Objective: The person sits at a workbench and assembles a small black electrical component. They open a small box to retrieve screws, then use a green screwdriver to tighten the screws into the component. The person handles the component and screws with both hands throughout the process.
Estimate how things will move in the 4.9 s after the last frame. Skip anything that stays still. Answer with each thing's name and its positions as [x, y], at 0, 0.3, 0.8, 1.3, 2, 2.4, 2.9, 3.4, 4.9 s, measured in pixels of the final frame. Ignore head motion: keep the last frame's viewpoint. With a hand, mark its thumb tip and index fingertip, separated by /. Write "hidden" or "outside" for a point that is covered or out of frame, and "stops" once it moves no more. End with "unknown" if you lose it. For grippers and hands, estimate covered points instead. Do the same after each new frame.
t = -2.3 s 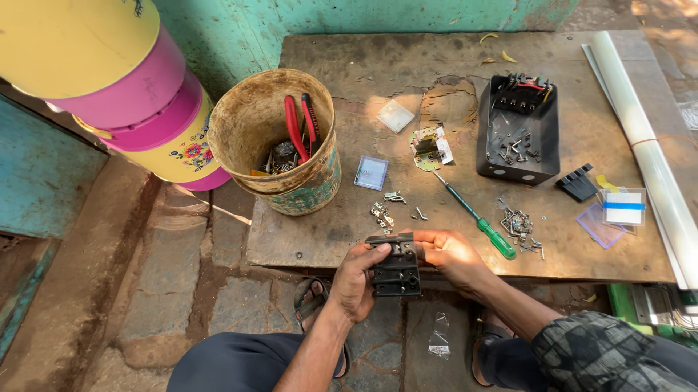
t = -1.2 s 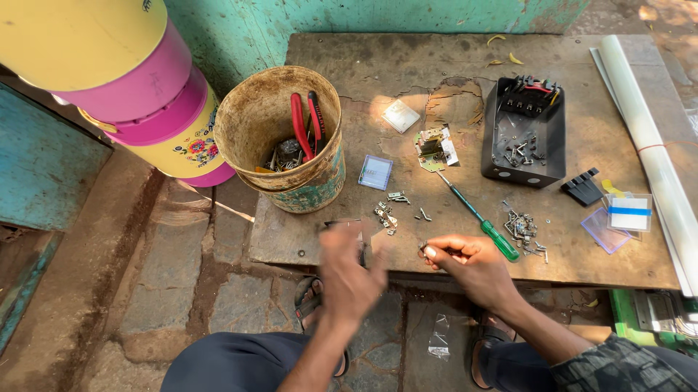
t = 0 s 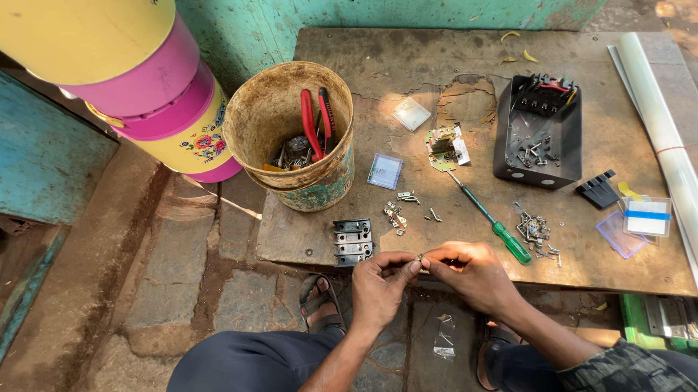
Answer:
black plastic terminal block: [353, 242] [353, 242] [353, 242] [353, 242] [353, 242] [353, 242] [353, 242] [353, 242] [377, 242]
small metal contact with screw: [420, 258] [421, 261] [420, 260] [423, 261] [415, 262] [411, 262] [408, 261] [383, 240] [419, 243]
left hand: [418, 265]/[415, 259] [419, 268]/[419, 263] [416, 266]/[415, 262] [421, 267]/[418, 264] [411, 268]/[410, 264] [408, 267]/[409, 262] [404, 267]/[404, 263] [378, 246]/[378, 241] [383, 261]/[356, 220]
right hand: [427, 265]/[425, 260] [429, 269]/[424, 267] [428, 266]/[424, 261] [431, 264]/[423, 265] [424, 264]/[419, 270] [417, 269]/[417, 267] [418, 266]/[412, 266] [431, 240]/[434, 233] [428, 252]/[429, 242]

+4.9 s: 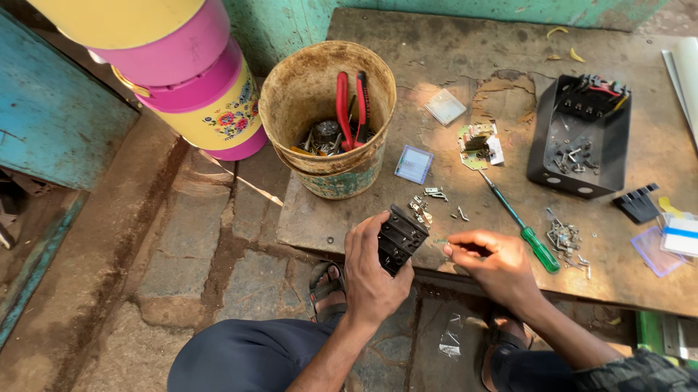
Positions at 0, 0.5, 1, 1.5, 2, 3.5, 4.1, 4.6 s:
black plastic terminal block: [400, 238] [416, 248] [421, 256] [425, 265] [424, 263] [423, 264] [424, 259] [427, 264]
small metal contact with screw: [442, 243] [449, 250] [433, 256] [436, 263] [433, 278] hidden hidden hidden
left hand: [405, 258]/[383, 214] [416, 269]/[404, 222] [412, 274]/[416, 226] [404, 303]/[411, 228] [401, 298]/[413, 229] [410, 300]/[423, 239] stops
right hand: [450, 254]/[451, 243] [453, 252]/[444, 242] [444, 265]/[438, 258] [449, 278]/[441, 262] [441, 286]/[435, 271] [429, 290]/[429, 265] [426, 280]/[430, 262] [430, 289]/[429, 264]

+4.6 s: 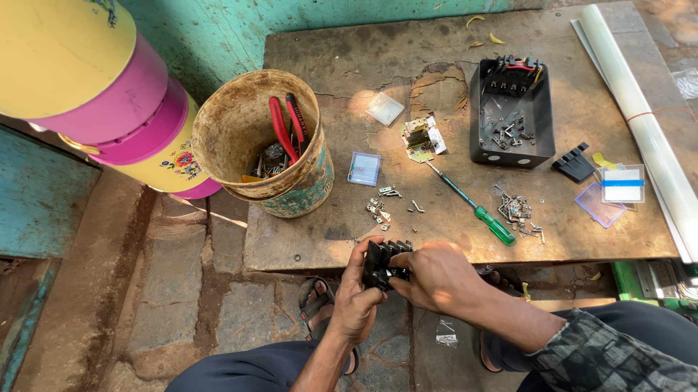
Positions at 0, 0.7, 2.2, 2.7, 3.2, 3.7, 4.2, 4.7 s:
black plastic terminal block: [386, 264] [386, 260] [362, 260] [349, 242] [349, 249] [375, 272] [386, 274] [385, 273]
left hand: [379, 299]/[379, 239] [377, 290]/[374, 234] [357, 281]/[352, 236] [341, 240]/[339, 223] [382, 247]/[385, 237] [365, 256]/[376, 246] [383, 272]/[393, 261] [381, 267]/[394, 261]
right hand: [396, 286]/[392, 262] [393, 281]/[394, 264] [385, 282]/[381, 271] [382, 273]/[379, 250] [384, 265]/[371, 257] [402, 266]/[400, 259] [416, 262]/[407, 249] [412, 262]/[404, 252]

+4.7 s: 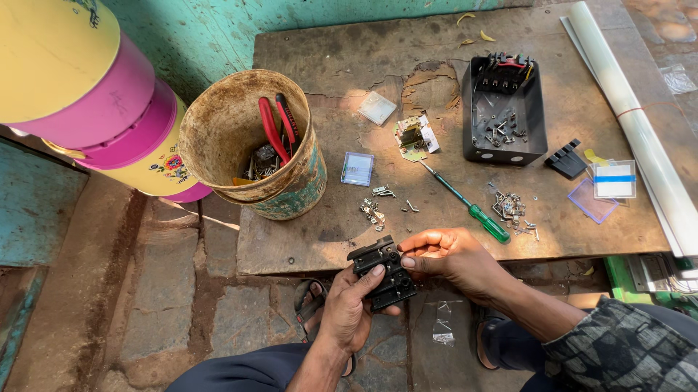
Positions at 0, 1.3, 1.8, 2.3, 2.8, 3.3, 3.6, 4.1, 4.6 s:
left hand: [378, 266]/[390, 260] [368, 258]/[374, 260] [368, 263]/[373, 264] [376, 263]/[382, 263] [389, 266]/[397, 264] [389, 266]/[397, 265] [389, 267]/[397, 265] [374, 261]/[382, 260] [373, 261]/[381, 258]
right hand: [408, 261]/[400, 251] [510, 199]/[511, 194] [533, 196]/[538, 193] [509, 191]/[512, 192] [412, 266]/[412, 261] [408, 261]/[410, 259] [429, 237]/[435, 235] [419, 232]/[417, 227] [397, 242]/[400, 234]

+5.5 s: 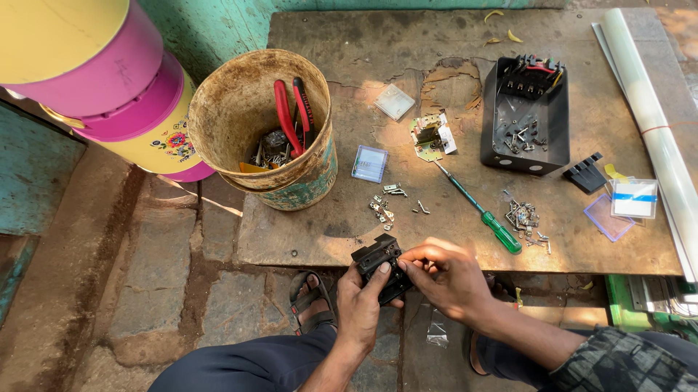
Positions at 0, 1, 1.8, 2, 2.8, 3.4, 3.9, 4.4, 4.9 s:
black plastic terminal block: [382, 268] [385, 268] [390, 271] [389, 270] [364, 246] [361, 243] [382, 259] [402, 283] [394, 285]
left hand: [385, 264]/[391, 259] [387, 264]/[393, 258] [393, 267]/[395, 260] [392, 266]/[395, 261] [360, 241]/[369, 238] [356, 238]/[364, 236] [379, 252]/[388, 248] [397, 275]/[410, 269] [396, 280]/[408, 272]
right hand: [403, 267]/[400, 263] [406, 263]/[404, 257] [420, 263]/[416, 258] [422, 263]/[419, 257] [435, 321]/[443, 318] [396, 325]/[396, 319] [441, 347]/[439, 339] [429, 282]/[430, 268] [418, 281]/[420, 270]

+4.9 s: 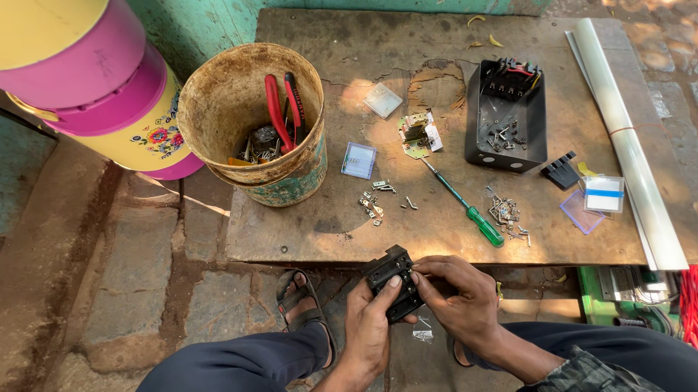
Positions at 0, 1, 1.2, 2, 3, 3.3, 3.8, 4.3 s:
black plastic terminal block: [393, 283] [391, 282] [392, 282] [393, 282] [406, 281] [416, 275] [376, 256] [376, 257]
left hand: [395, 277]/[406, 270] [396, 278]/[399, 272] [398, 279]/[400, 273] [396, 278]/[401, 270] [409, 290]/[396, 272] [420, 285]/[408, 265] [369, 250]/[376, 250] [370, 249]/[376, 250]
right hand: [417, 278]/[419, 268] [415, 286]/[415, 272] [416, 286]/[415, 275] [417, 285]/[420, 276] [430, 271]/[407, 275] [431, 268]/[409, 269] [439, 217]/[427, 211] [432, 216]/[426, 207]

